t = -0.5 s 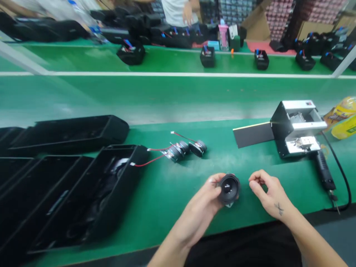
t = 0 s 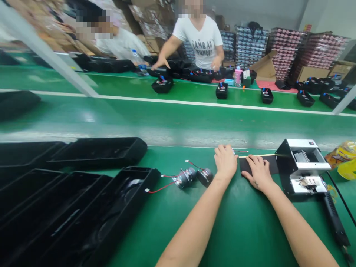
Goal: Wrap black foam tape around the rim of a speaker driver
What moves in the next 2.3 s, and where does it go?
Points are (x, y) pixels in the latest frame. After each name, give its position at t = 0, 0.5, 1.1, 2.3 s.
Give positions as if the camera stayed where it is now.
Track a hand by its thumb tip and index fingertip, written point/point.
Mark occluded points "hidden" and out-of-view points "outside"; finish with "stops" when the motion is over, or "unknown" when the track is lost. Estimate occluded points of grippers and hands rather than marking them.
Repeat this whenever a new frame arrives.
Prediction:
black foam tape sheet with yellow backing: (259, 165) (256, 185) (256, 182) (257, 188)
left hand: (237, 155)/(234, 147) (248, 180)/(251, 179) (250, 181)/(253, 182) (250, 180)/(254, 182)
right hand: (244, 171)/(244, 158) (249, 188)/(249, 177) (254, 176)/(250, 173) (253, 176)/(252, 180)

